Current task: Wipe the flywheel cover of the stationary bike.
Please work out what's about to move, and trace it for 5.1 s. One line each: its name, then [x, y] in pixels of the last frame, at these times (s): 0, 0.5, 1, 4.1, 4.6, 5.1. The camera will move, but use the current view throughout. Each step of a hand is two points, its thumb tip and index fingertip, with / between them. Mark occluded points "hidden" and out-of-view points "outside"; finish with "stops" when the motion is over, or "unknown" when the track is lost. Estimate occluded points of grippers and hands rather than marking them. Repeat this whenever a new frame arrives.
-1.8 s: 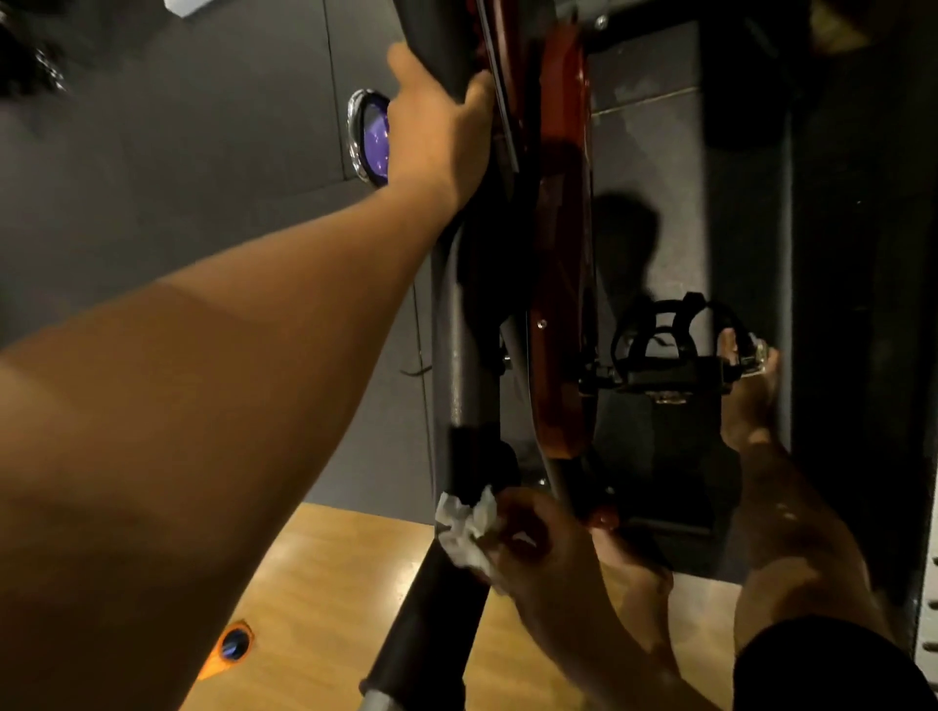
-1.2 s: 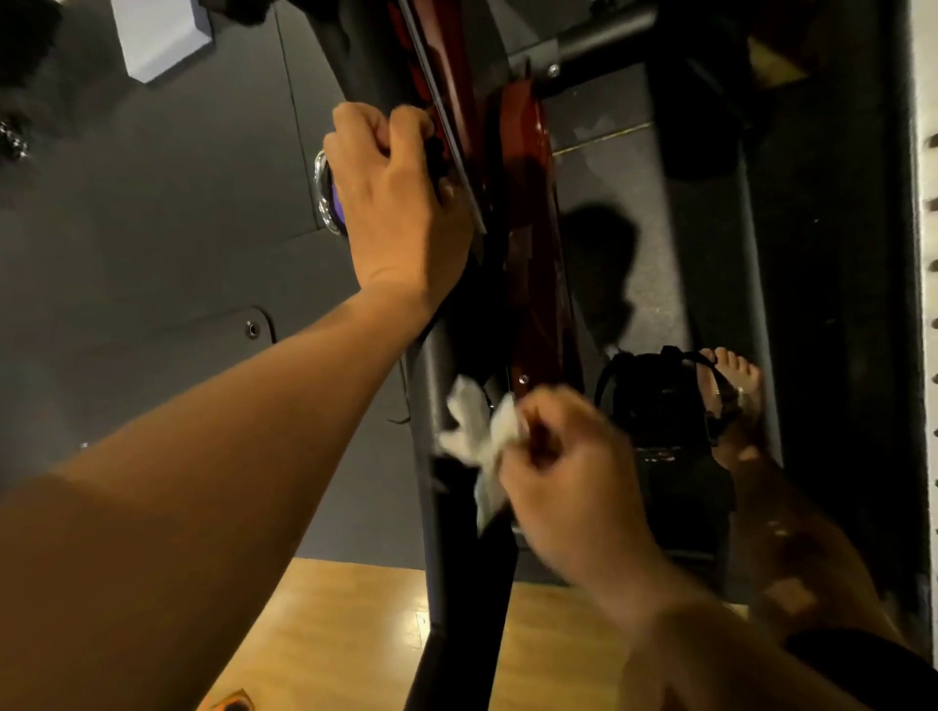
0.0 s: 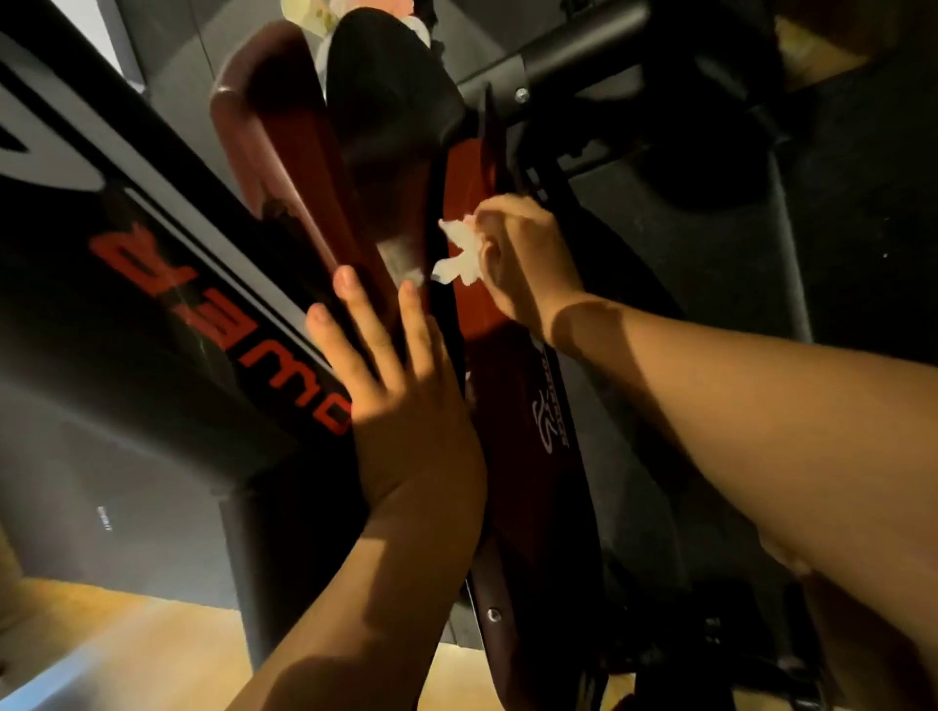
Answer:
crumpled white wipe: [459, 252] [450, 251] [454, 239] hidden hidden [512, 131]
right hand: [494, 244]/[485, 240] [458, 257]/[455, 236] [457, 266]/[455, 249] unknown

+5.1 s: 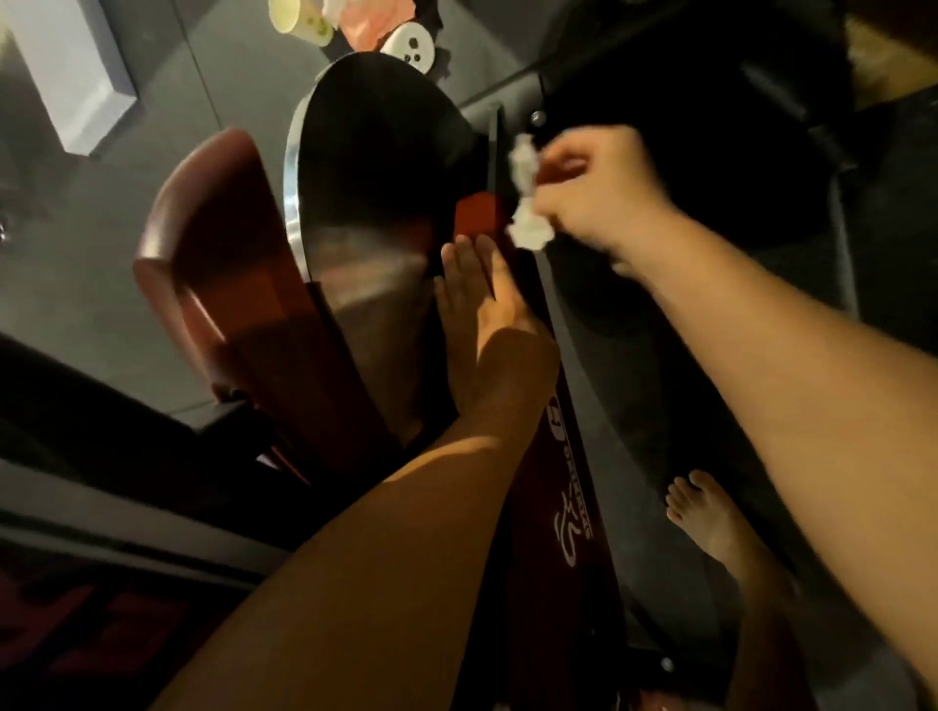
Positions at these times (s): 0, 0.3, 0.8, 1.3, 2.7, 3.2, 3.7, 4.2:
crumpled white wipe: [526, 198] [540, 248] [557, 309] [511, 163] hidden [520, 205] [518, 246] [534, 276]
left hand: [512, 304]/[469, 230] [503, 259]/[482, 213] [504, 216]/[509, 194] [498, 204]/[516, 208] [503, 211]/[507, 209] [501, 207]/[518, 206] [497, 213]/[510, 188] [489, 207]/[493, 177]
right hand: [520, 201]/[511, 187] [546, 319]/[537, 309] [558, 303]/[560, 299] [523, 165]/[511, 171] [544, 167]/[541, 203] [535, 140]/[524, 200] [746, 379]/[758, 334] [554, 299]/[545, 282]

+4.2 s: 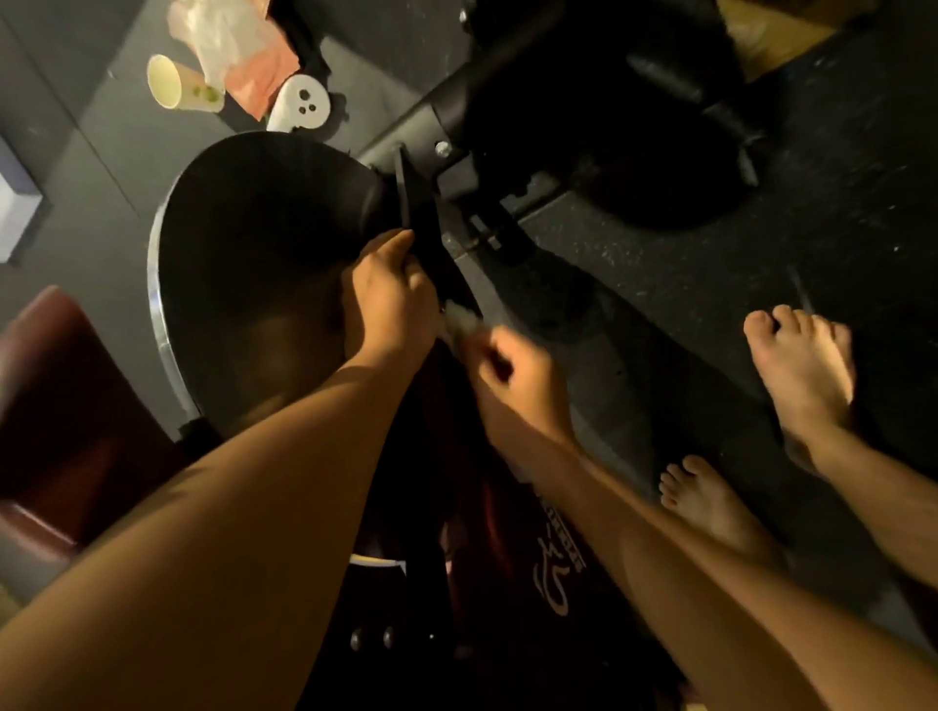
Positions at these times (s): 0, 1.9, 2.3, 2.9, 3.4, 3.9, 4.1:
crumpled white wipe: [462, 323] [487, 309] [498, 398] [512, 507] [521, 581] [558, 653] outside
left hand: [402, 260]/[402, 227] [452, 372]/[390, 318] [453, 370]/[388, 316] [444, 376]/[386, 318] [458, 372]/[387, 320] stops
right hand: [487, 342]/[474, 327] [677, 372]/[666, 423] [728, 421]/[752, 360] [709, 370]/[747, 309] [834, 420]/[794, 340] [604, 638]/[594, 585] [551, 698]/[534, 674]

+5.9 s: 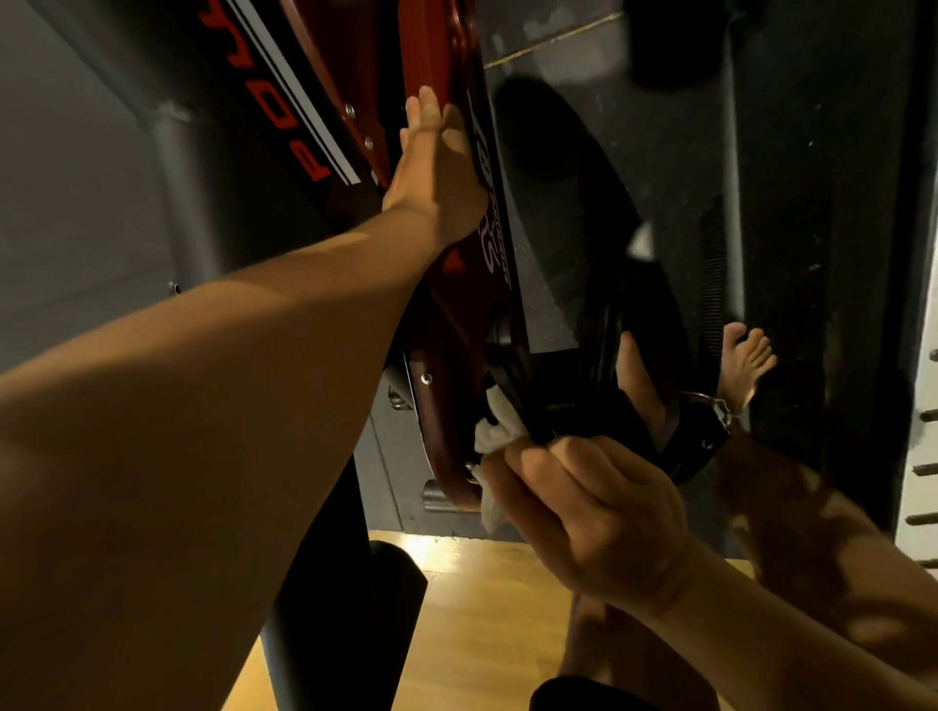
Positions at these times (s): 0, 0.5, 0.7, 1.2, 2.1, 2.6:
crumpled white wipe: [497, 443] [496, 345] [476, 254] [455, 281] [484, 307] hidden
black bike pedal with toe cage: [623, 410] [623, 410] [623, 410] [623, 410] [590, 436] [575, 439]
right hand: [505, 456]/[495, 429] [514, 320]/[493, 318] [461, 248]/[455, 228] [446, 268]/[443, 254] [479, 316]/[476, 308] [506, 305]/[497, 303]

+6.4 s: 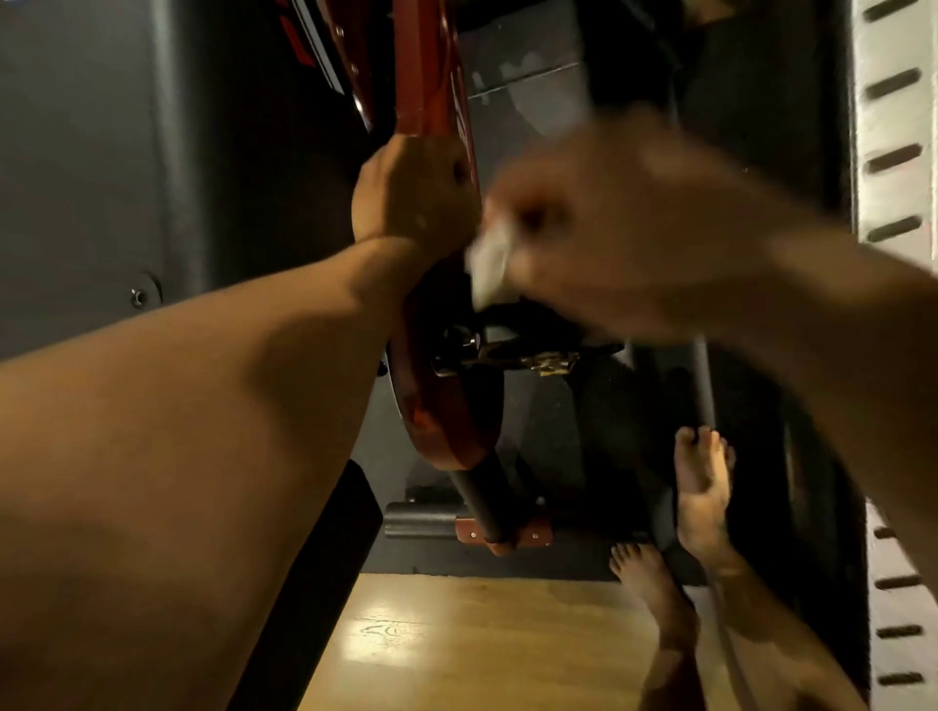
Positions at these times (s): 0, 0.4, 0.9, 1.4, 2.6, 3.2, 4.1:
crumpled white wipe: [491, 261] [511, 400] [532, 378] hidden [538, 236] [536, 290] hidden
black bike pedal with toe cage: [545, 340] [550, 274] [544, 269] [546, 293] [546, 325] [528, 319] [566, 295]
left hand: [462, 158]/[452, 160] [461, 168]/[454, 158] [458, 166]/[455, 160] [465, 174]/[467, 173] [546, 182]/[537, 186] [542, 214]/[536, 211] [547, 255]/[554, 276]
right hand: [543, 281]/[519, 281] [530, 416]/[528, 377] [560, 398]/[551, 380] [595, 365]/[590, 362] [528, 213]/[531, 204] [514, 301]/[534, 215] [527, 331]/[540, 245]

